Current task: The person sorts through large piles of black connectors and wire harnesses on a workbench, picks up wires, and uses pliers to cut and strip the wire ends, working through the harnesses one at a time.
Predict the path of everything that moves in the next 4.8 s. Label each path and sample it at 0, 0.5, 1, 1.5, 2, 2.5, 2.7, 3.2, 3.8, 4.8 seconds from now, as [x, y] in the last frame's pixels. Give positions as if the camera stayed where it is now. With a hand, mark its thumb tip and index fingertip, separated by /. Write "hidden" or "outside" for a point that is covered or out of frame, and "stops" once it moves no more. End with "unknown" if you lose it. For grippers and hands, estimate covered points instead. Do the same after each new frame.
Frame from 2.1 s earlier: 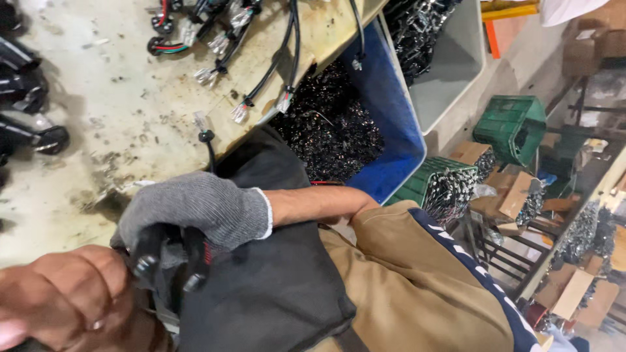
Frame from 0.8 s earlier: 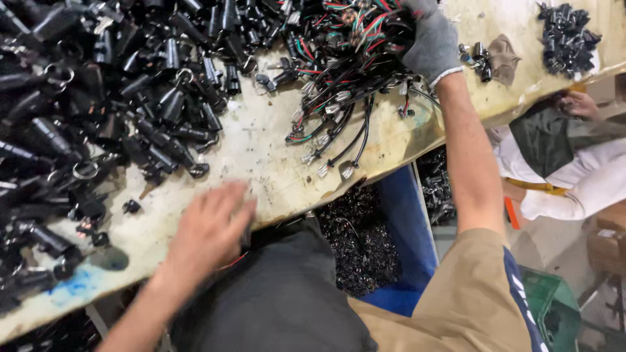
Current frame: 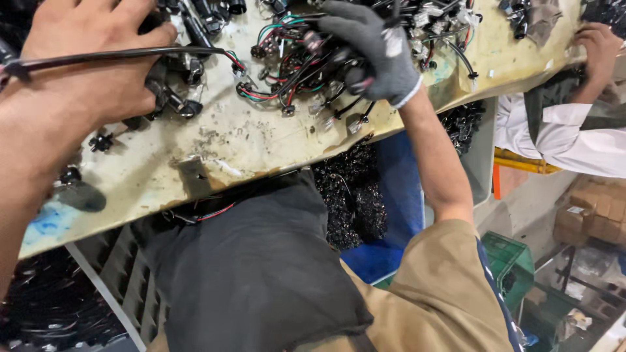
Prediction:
black and red handled pliers: [360, 76] [292, 137] [296, 117] [205, 50] [230, 47] [427, 128] [237, 119] [287, 165] [331, 126] [276, 128]
bunch of wire harnesses: [313, 59] [347, 24] stops
black ignition switch barrel: hidden hidden hidden hidden [149, 110] [151, 188] [149, 188] [208, 192] [234, 210] hidden
black wire harness with plug: hidden hidden hidden hidden hidden [378, 25] [254, 44] [210, 104] [233, 120] [202, 215]
left hand: [139, 90]/[166, 35] [263, 72]/[272, 40] [146, 124]/[172, 71] [160, 97]/[163, 79] [158, 118]/[132, 96] [156, 195]/[170, 186] [142, 198]/[167, 191] [231, 211]/[204, 189] [233, 208]/[254, 206] [139, 125]/[141, 98]
right hand: [343, 66]/[328, 24] [259, 130]/[266, 123] [289, 109]/[285, 98] [227, 53]/[216, 16] [236, 56]/[224, 26] [361, 21]/[377, 26] [239, 132]/[232, 121] [235, 176]/[243, 162] [284, 150]/[278, 132] [270, 120]/[257, 111]

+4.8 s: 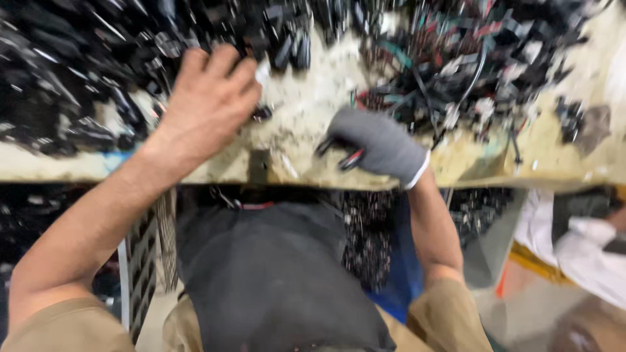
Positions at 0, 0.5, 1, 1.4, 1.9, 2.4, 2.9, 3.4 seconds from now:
black and red handled pliers: [340, 153] [532, 205] [324, 167] [423, 184] [402, 170] [353, 112] [333, 160] [428, 199]
black ignition switch barrel: hidden [260, 114] [294, 185] [301, 190] [300, 208] hidden hidden hidden
black ignition switch barrel: hidden hidden hidden hidden hidden hidden [209, 105] [270, 191]
black wire harness with plug: hidden [517, 135] [392, 151] [336, 157] [333, 154] [295, 198] stops
left hand: [236, 114]/[248, 93] [268, 135]/[276, 124] [289, 205]/[287, 170] [299, 172]/[308, 171] [296, 216]/[293, 212] [229, 169]/[264, 147] [253, 127]/[238, 104] [285, 215]/[272, 190]
right hand: [337, 144]/[331, 133] [440, 126]/[453, 135] [306, 177]/[310, 168] [381, 186]/[390, 186] [363, 176]/[363, 174] [356, 103]/[362, 86] [320, 174]/[316, 160] [321, 187]/[327, 169]

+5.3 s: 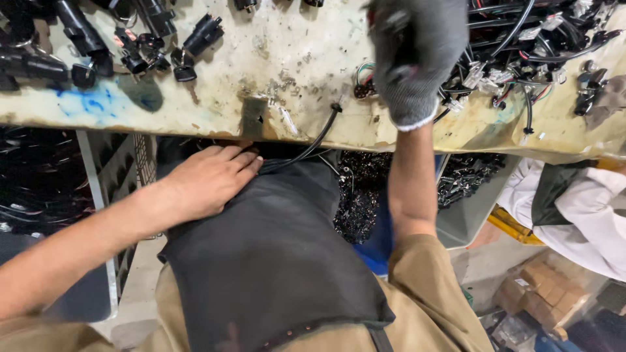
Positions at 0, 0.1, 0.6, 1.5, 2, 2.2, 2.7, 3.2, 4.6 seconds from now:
black and red handled pliers: hidden [353, 89] [318, 89] [373, 170] [309, 195] [448, 179] [407, 135] [373, 155] [315, 91]
black ignition switch barrel: hidden hidden [223, 78] [254, 148] [262, 151] [261, 161] [271, 171] hidden hidden
black wire harness with plug: hidden hidden hidden [312, 152] [324, 115] [328, 102] [323, 89] [289, 161] [235, 167]
left hand: [231, 186]/[258, 160] [222, 185]/[261, 154] [242, 79]/[218, 58] [255, 161]/[268, 142] [275, 161]/[271, 145] [250, 138]/[275, 160] [273, 170]/[281, 163] [262, 211]/[273, 169] unknown

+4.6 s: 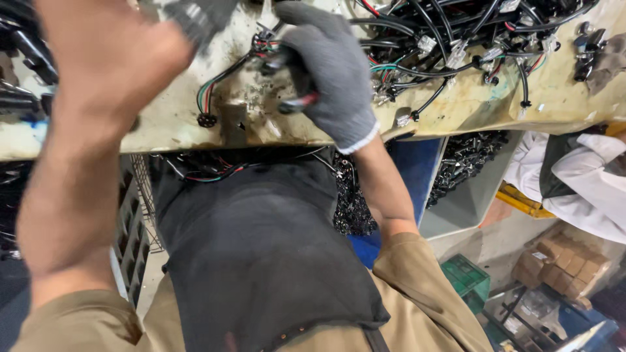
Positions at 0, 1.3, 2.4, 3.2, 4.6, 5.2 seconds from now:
black and red handled pliers: [291, 83] [296, 144] [341, 47] [342, 48] [339, 115] [217, 134]
black ignition switch barrel: hidden [273, 144] [253, 99] [257, 104] [269, 178] hidden
black wire harness with plug: [269, 44] hidden [254, 46] [248, 51] [263, 160] [283, 238]
black wire harness with plug: [233, 68] [233, 68] [233, 68] [233, 68] [233, 68] [288, 3]
right hand: [290, 62]/[290, 47] [292, 144]/[295, 122] [312, 43]/[301, 25] [321, 47]/[311, 30] [307, 128]/[308, 130] [210, 112]/[199, 85]

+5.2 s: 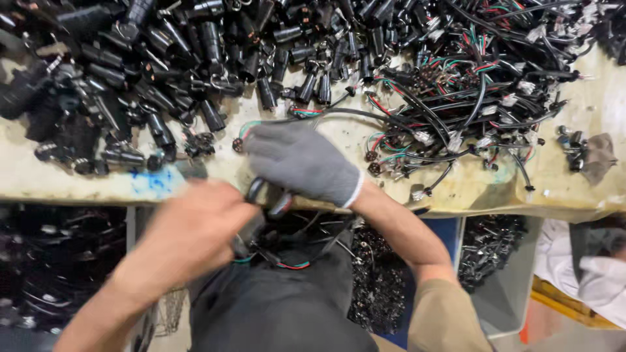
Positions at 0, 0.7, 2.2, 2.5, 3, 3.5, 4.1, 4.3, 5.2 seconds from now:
black and red handled pliers: [269, 196] [302, 189] [320, 220] [432, 265] [362, 195] [323, 123] [319, 159] [455, 244] [438, 227]
black ignition switch barrel: hidden [230, 49] [295, 231] [285, 210] [295, 260] [287, 252] hidden hidden hidden
black ignition switch barrel: hidden hidden hidden hidden hidden hidden [267, 73] [272, 191] [301, 248]
black wire harness with plug: [328, 112] [373, 121] [317, 157] [327, 149] [294, 167] [352, 190] stops
black wire harness with plug: hidden hidden hidden hidden hidden hidden hidden [414, 183] [336, 182]
left hand: [225, 241]/[242, 226] [233, 73]/[238, 39] [301, 243]/[292, 219] [299, 215]/[299, 224] [293, 239]/[303, 256] [262, 215]/[274, 202] [277, 87]/[281, 88] [271, 179]/[279, 198] [302, 237]/[318, 240]
right hand: [266, 179]/[264, 160] [321, 174]/[307, 167] [309, 225]/[313, 214] [363, 238]/[363, 239] [335, 221]/[334, 220] [330, 122]/[337, 109] [321, 154]/[327, 141] [373, 189]/[387, 187] [378, 236]/[377, 228]

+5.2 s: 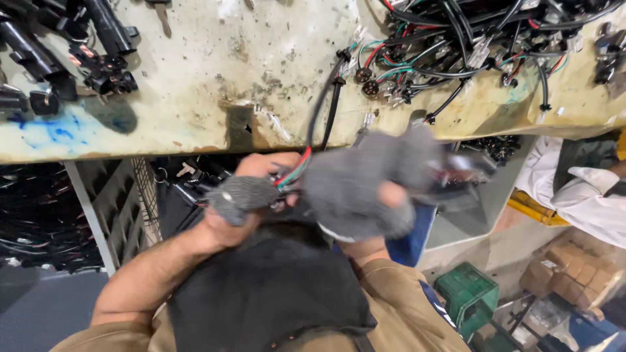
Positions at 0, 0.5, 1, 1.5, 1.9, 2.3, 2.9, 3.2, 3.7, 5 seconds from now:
black and red handled pliers: [455, 181] [365, 157] [382, 112] [362, 119] [365, 106] [361, 106] [360, 94] [362, 47] [315, 104] [318, 134]
black ignition switch barrel: [277, 194] [260, 204] hidden hidden hidden hidden hidden hidden hidden hidden
black ignition switch barrel: hidden hidden hidden hidden hidden hidden [274, 143] [240, 166] [231, 139] [269, 169]
black wire harness with plug: [318, 108] [317, 98] [320, 149] [308, 212] [307, 197] [307, 197] [307, 197] [307, 197] [307, 197] hidden
left hand: [276, 183]/[297, 181] [256, 160]/[291, 191] [256, 216]/[300, 170] [270, 218]/[293, 195] [291, 3]/outside outside [284, 160]/[276, 132] [243, 157]/[253, 174] [236, 161]/[246, 147] [283, 187]/[265, 147]
right hand: [372, 193]/[370, 178] [312, 184]/[315, 180] [386, 87]/[385, 78] [367, 100]/[357, 87] [370, 86]/[360, 75] [364, 83]/[347, 64] [365, 66]/[351, 52] [369, 53]/[367, 45] [303, 110]/[304, 87] [286, 159]/[299, 137]

